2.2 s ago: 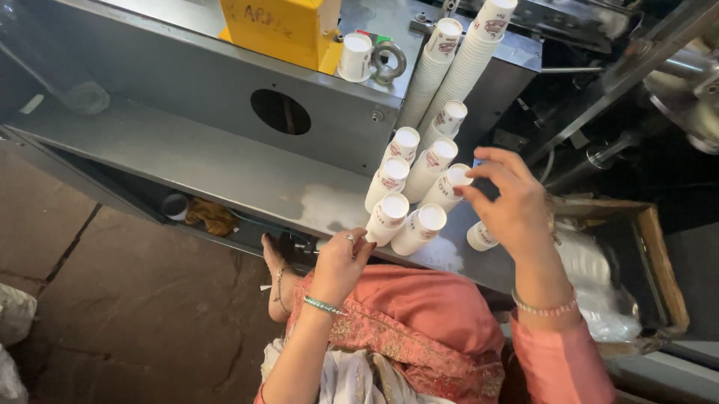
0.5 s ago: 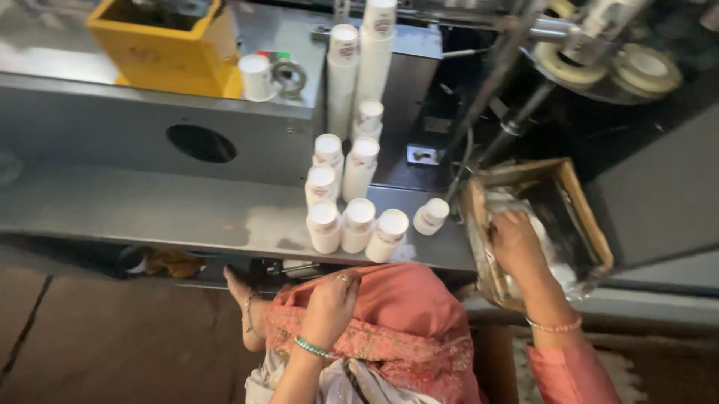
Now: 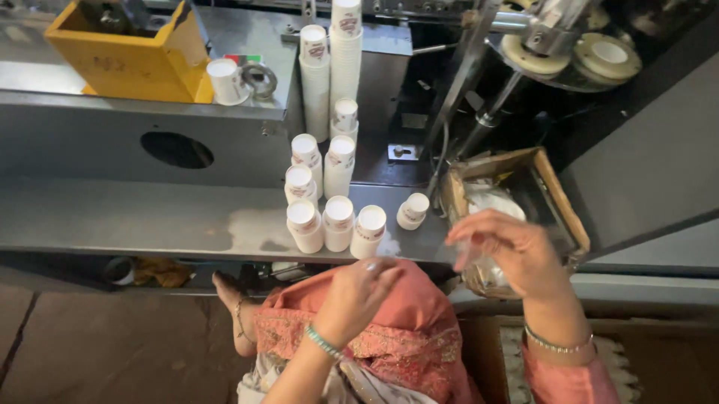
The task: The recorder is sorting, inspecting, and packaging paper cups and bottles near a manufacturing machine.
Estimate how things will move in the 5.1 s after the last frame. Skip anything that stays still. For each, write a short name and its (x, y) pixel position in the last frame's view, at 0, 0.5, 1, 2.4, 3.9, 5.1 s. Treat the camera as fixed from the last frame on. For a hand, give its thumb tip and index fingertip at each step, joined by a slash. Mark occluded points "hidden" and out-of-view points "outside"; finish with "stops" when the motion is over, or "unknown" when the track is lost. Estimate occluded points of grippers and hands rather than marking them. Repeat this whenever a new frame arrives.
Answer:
stack of white paper cups: (367, 231) (367, 231) (367, 231) (367, 231) (384, 350) hidden
clear plastic sleeve bag: (474, 256) (434, 306) (433, 316) (400, 340) (389, 338) hidden
left hand: (395, 274)/(394, 266) (381, 300)/(367, 311) (378, 312)/(365, 327) (376, 317)/(376, 330) (410, 333)/(401, 313) (345, 289)/(347, 291)
right hand: (472, 239)/(459, 238) (461, 273)/(460, 259) (471, 275)/(482, 262) (392, 312)/(395, 311) (424, 287)/(422, 284) (338, 173)/(343, 148)

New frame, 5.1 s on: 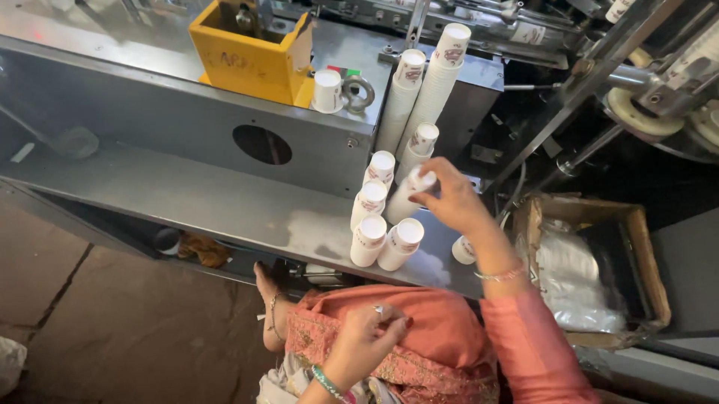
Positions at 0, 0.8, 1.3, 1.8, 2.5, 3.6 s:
stack of white paper cups: (410, 193) (438, 255) (438, 255) (438, 255) (438, 255) (444, 326)
clear plastic sleeve bag: hidden hidden (565, 269) (516, 381) (491, 387) (465, 357)
left hand: (403, 323)/(404, 325) (414, 340)/(412, 340) (441, 342)/(439, 341) (493, 325)/(480, 315) (460, 328)/(464, 336) (410, 290)/(410, 286)
right hand: (414, 200)/(425, 176) (517, 237)/(523, 227) (575, 258)/(573, 254) (535, 338)/(521, 341) (483, 332)/(478, 333) (445, 270)/(440, 265)

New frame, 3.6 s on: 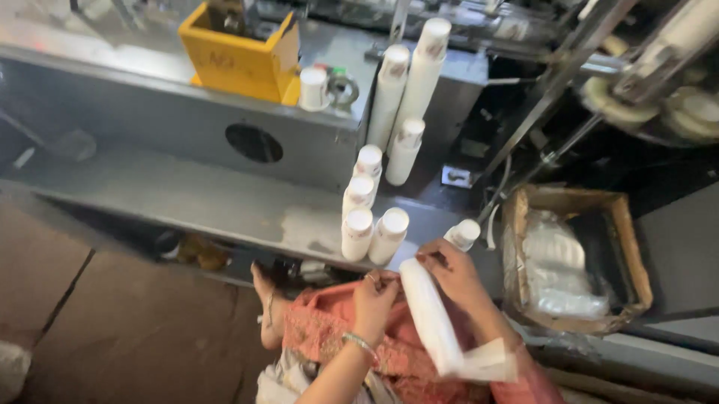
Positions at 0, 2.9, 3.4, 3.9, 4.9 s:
stack of white paper cups: (388, 236) hidden (340, 251) (367, 230) (417, 190)
stack of white paper cups: hidden hidden hidden (446, 227) (452, 202)
left hand: (396, 282)/(397, 278) (341, 225)/(375, 230) (336, 258)/(341, 245) (433, 264)/(430, 249) (408, 247)/(404, 257)

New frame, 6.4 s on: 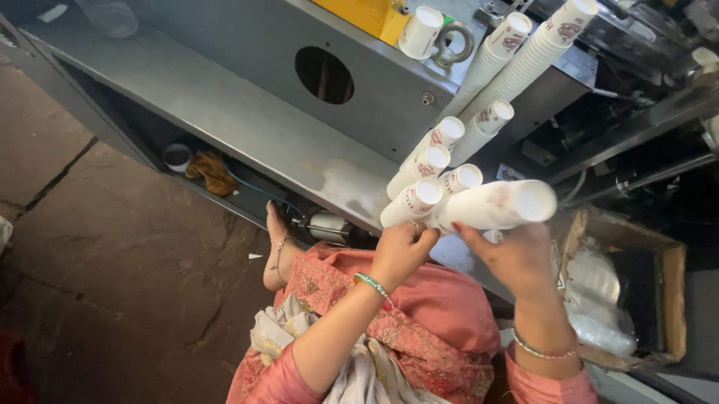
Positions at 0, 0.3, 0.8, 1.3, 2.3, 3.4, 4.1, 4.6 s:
stack of white paper cups: (497, 205) (578, 211) (472, 236) (484, 236) stops
clear plastic sleeve bag: hidden hidden hidden hidden (599, 274) (641, 262) (511, 342) (479, 322)
left hand: (437, 230)/(427, 246) (425, 250)/(417, 264) (442, 261)/(439, 262) (465, 251)/(447, 267) (440, 275)/(431, 286) (490, 282)/(477, 290) (447, 232)/(461, 230) (464, 270)/(476, 259)
right hand: (462, 227)/(483, 202) (526, 225)/(554, 207) (455, 256)/(470, 241) (489, 256)/(501, 215) (594, 246)/(600, 236) (681, 243)/(678, 232) (523, 302)/(529, 301) (508, 303)/(507, 303)

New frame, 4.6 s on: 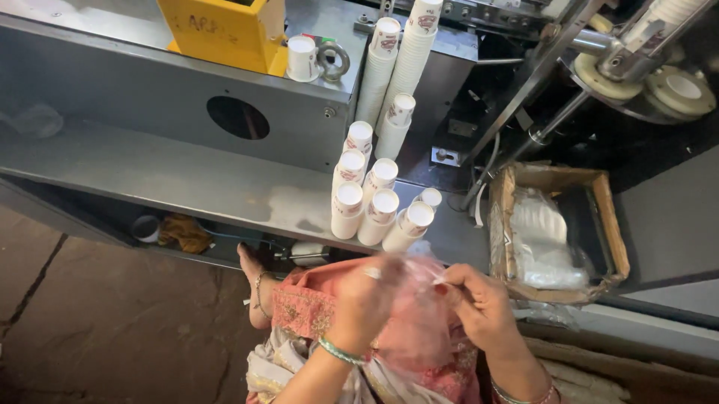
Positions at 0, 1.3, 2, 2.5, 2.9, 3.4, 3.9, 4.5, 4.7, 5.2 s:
stack of white paper cups: (380, 178) (380, 178) (380, 178) (380, 178) (380, 178) (380, 178) (377, 172) (407, 221) stops
stack of white paper cups: (408, 228) (408, 228) (410, 239) (412, 328) (437, 344) hidden hidden hidden hidden hidden
clear plastic sleeve bag: (418, 314) (445, 352) (422, 283) (412, 322) (439, 339) hidden hidden hidden hidden hidden
clear plastic sleeve bag: hidden hidden hidden hidden hidden hidden hidden hidden (388, 304) (436, 320)
left hand: (389, 270)/(396, 257) (438, 308)/(429, 307) (388, 245)/(390, 245) (400, 246)/(401, 239) (447, 333)/(436, 312) (415, 282)/(409, 287) (389, 285)/(386, 291) (396, 274)/(393, 281) (382, 249)/(385, 256) (406, 287)/(419, 268)
right hand: (445, 289)/(445, 289) (425, 276)/(427, 275) (417, 219)/(410, 221) (409, 260)/(410, 256) (463, 282)/(470, 277) (599, 328)/(602, 323) (384, 184)/(383, 162) (428, 255)/(435, 242) (393, 323)/(392, 298) (434, 275)/(423, 266)

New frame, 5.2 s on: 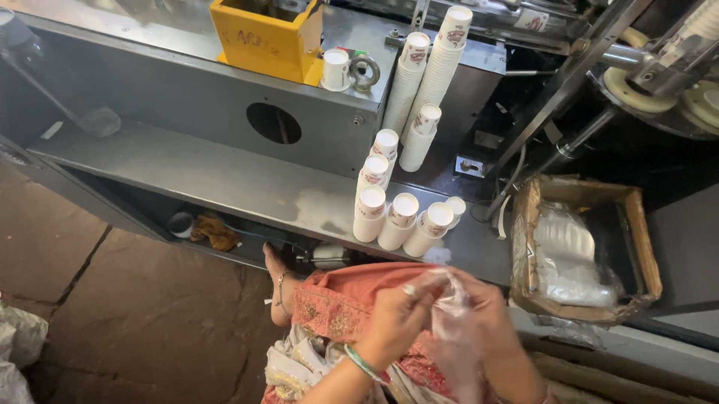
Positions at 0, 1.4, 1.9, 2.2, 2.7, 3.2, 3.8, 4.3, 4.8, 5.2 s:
stack of white paper cups: (428, 230) (426, 267) (440, 362) (439, 368) outside hidden hidden hidden hidden hidden
clear plastic sleeve bag: (454, 331) (437, 289) (436, 350) (438, 364) outside hidden hidden hidden hidden hidden
clear plastic sleeve bag: hidden hidden hidden hidden hidden (550, 246) (488, 345) (476, 355) (457, 329) (440, 244)
left hand: (424, 296)/(439, 278) (400, 267)/(401, 265) (433, 287)/(438, 278) (466, 346)/(457, 334) (434, 295)/(437, 301) (428, 293)/(430, 296) (453, 294)/(447, 300) (434, 286)/(438, 294) (434, 296)/(426, 296) (385, 235)/(388, 237)
right hand: (453, 285)/(443, 277) (434, 259)/(434, 243) (440, 307)/(445, 304) (471, 354)/(482, 337) (598, 308)/(601, 306) (559, 238)/(558, 235) (515, 316)/(499, 309) (467, 289)/(460, 297) (433, 269)/(434, 269) (415, 201)/(410, 205)

